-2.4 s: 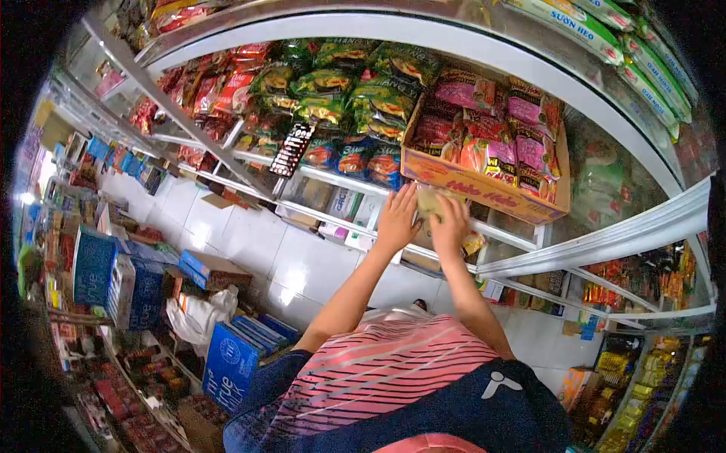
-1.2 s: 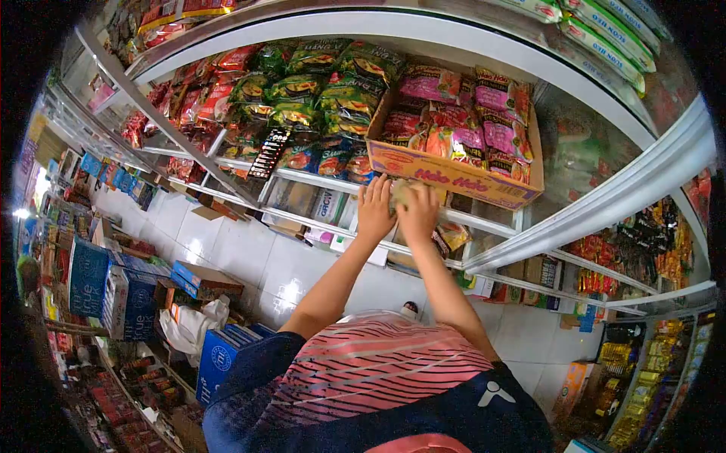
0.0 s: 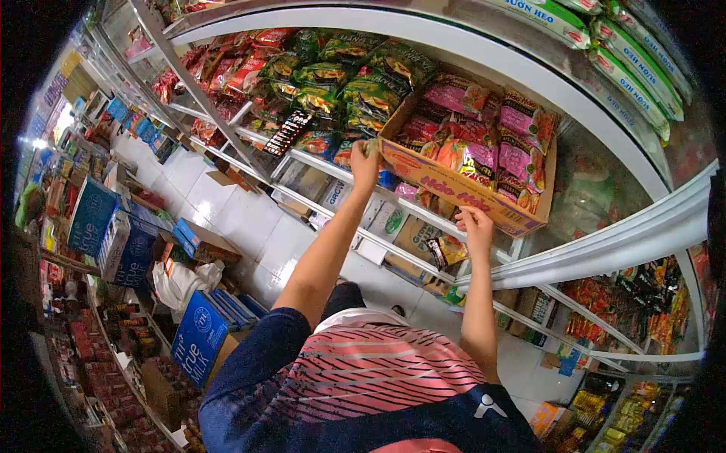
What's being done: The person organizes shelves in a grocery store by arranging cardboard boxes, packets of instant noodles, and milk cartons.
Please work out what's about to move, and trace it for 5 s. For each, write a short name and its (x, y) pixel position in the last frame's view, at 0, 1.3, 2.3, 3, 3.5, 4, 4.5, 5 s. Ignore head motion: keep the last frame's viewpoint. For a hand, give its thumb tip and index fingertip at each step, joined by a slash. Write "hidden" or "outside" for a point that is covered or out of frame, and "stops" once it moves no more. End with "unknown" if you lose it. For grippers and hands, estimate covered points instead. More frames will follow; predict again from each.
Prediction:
olive-yellow cleaning cloth: (370, 148) (440, 205) (497, 234) (484, 229) (476, 228) (442, 216) (422, 203) (414, 198)
left hand: (374, 151)/(365, 144) (396, 200)/(396, 183) (285, 126)/(286, 114) (203, 103)/(223, 94) outside (366, 341)/(367, 330) (387, 201)/(388, 179) (390, 207)/(389, 178)
right hand: (464, 210)/(460, 208) (437, 217)/(436, 212) (493, 242)/(494, 242) (475, 238)/(479, 232) (472, 240)/(473, 221) (443, 224)/(443, 212) (424, 211)/(423, 202) (413, 204)/(411, 196)

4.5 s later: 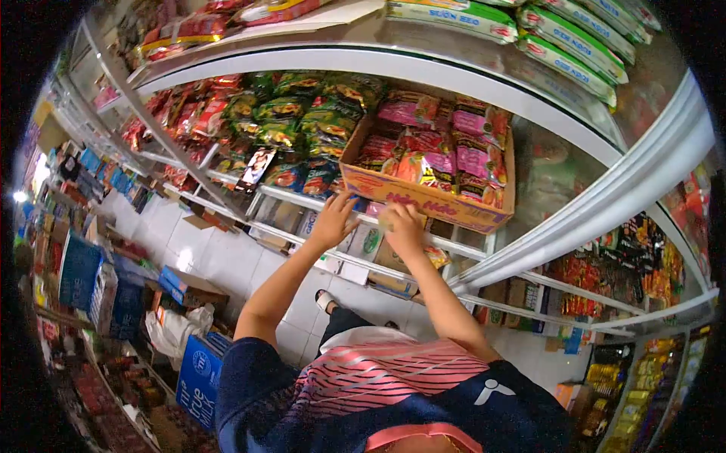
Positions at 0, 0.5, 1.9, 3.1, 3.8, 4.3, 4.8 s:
olive-yellow cleaning cloth: (390, 217) (382, 214) (446, 238) (433, 27) (534, 70) (526, 68) (438, 48)
left hand: (357, 221)/(355, 200) (361, 227)/(356, 199) (362, 223)/(356, 199) (539, 72)/(511, 49) (597, 135)/(598, 114) (599, 120)/(587, 105) (532, 88)/(528, 72)
right hand: (393, 225)/(391, 217) (381, 220)/(379, 213) (442, 242)/(443, 232) (616, 139)/(612, 116) (637, 171)/(629, 147) (637, 171)/(632, 147) (642, 173)/(635, 147)

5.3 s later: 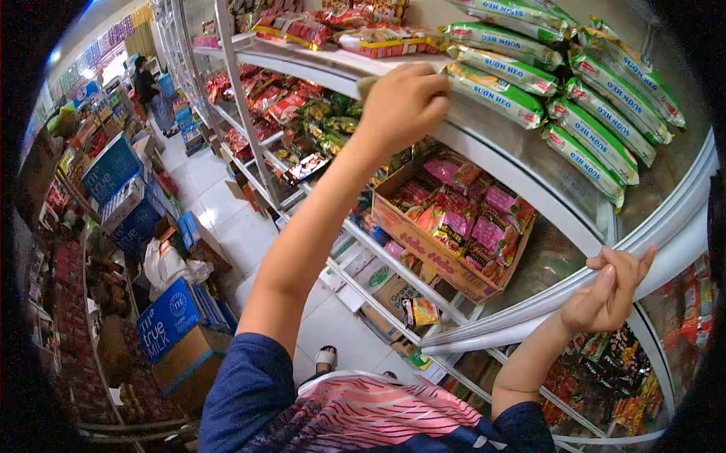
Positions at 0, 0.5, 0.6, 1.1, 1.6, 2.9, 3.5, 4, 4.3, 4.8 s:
olive-yellow cleaning cloth: (371, 88) (561, 207) (533, 192) (447, 95) (431, 102) (464, 135) (532, 178) (481, 139) (509, 148) (532, 177)
left hand: (449, 104)/(444, 96) (559, 153)/(565, 114) (514, 130)/(508, 111) (420, 115)/(417, 96) (406, 115)/(405, 85) (403, 114)/(406, 80) (404, 113)/(408, 86) (401, 105)/(408, 78) (400, 101)/(409, 81) (402, 104)/(415, 91)
right hand: (608, 267)/(609, 244) (565, 209)/(584, 178) (539, 195)/(552, 166) (462, 87)/(466, 76) (423, 116)/(441, 89) (476, 155)/(469, 109) (519, 185)/(539, 153) (479, 130)/(498, 135) (496, 134)/(522, 139) (529, 195)/(543, 146)

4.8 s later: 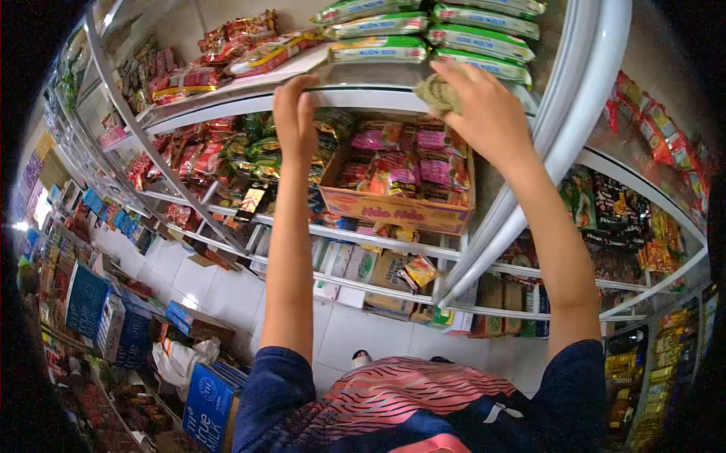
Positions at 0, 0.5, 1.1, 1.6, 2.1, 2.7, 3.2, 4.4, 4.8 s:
olive-yellow cleaning cloth: (438, 94) (423, 292) (298, 450) (219, 422) (154, 328) (110, 160) (113, 133) (108, 140) (107, 142)
left hand: (306, 93)/(312, 79) (402, 287)/(390, 262) outside/(283, 438) (208, 424)/(210, 412) (147, 329)/(150, 325) (112, 162)/(108, 157) (118, 134)/(110, 131) (111, 137)/(111, 135) (111, 139)/(108, 138)
right hand: (444, 110)/(433, 66) (421, 315)/(415, 278) outside (80, 365)/(88, 364) (99, 238)/(103, 238) (118, 147)/(118, 144) (127, 130)/(128, 128) (128, 152)/(128, 149) (247, 202)/(252, 197)

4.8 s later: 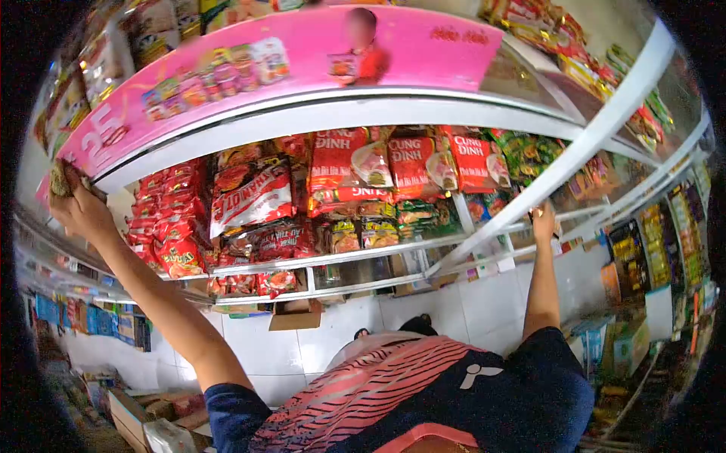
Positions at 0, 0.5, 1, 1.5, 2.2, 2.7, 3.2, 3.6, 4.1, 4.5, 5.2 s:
olive-yellow cleaning cloth: (64, 181) (51, 193) (221, 81) (299, 245) (432, 224) (451, 220) (439, 229) (368, 240) (360, 236) (437, 220) (401, 221)
left hand: (77, 166)/(63, 169) (59, 180)/(52, 183) (232, 93)/(204, 56) (300, 253)/(290, 229) (355, 274)/(350, 240) (355, 276)/(350, 238) (353, 279)/(350, 239) (352, 280)/(350, 240) (350, 279)/(349, 241) (324, 277)/(321, 241) (325, 275)/(321, 241)
right hand: (534, 210)/(540, 203) (564, 201)/(568, 195) (445, 75)/(485, 39) (400, 253)/(401, 233) (431, 229)/(435, 225) (439, 229)/(437, 222) (429, 238)/(425, 234) (370, 250)/(367, 246) (362, 241)/(362, 238) (428, 225)/(427, 217) (396, 228)/(394, 225)

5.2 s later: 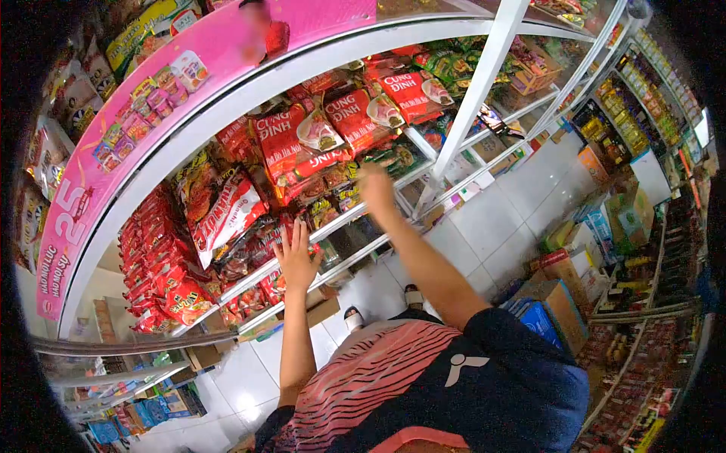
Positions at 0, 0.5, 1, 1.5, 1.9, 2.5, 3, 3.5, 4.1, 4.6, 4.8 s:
olive-yellow cleaning cloth: (366, 173) (405, 158) (397, 158) (358, 188) (335, 200) (351, 185) (379, 172) (399, 159) (406, 158) (340, 197) (292, 227)
right hand: (365, 182)/(362, 180) (397, 160)/(397, 156) (386, 171)/(381, 166) (359, 196)/(354, 193) (341, 204)/(337, 201) (351, 194)/(351, 190) (373, 181)/(374, 175) (393, 166)/(391, 161) (397, 164)/(395, 162) (390, 199)/(385, 193) (475, 171)/(470, 172)

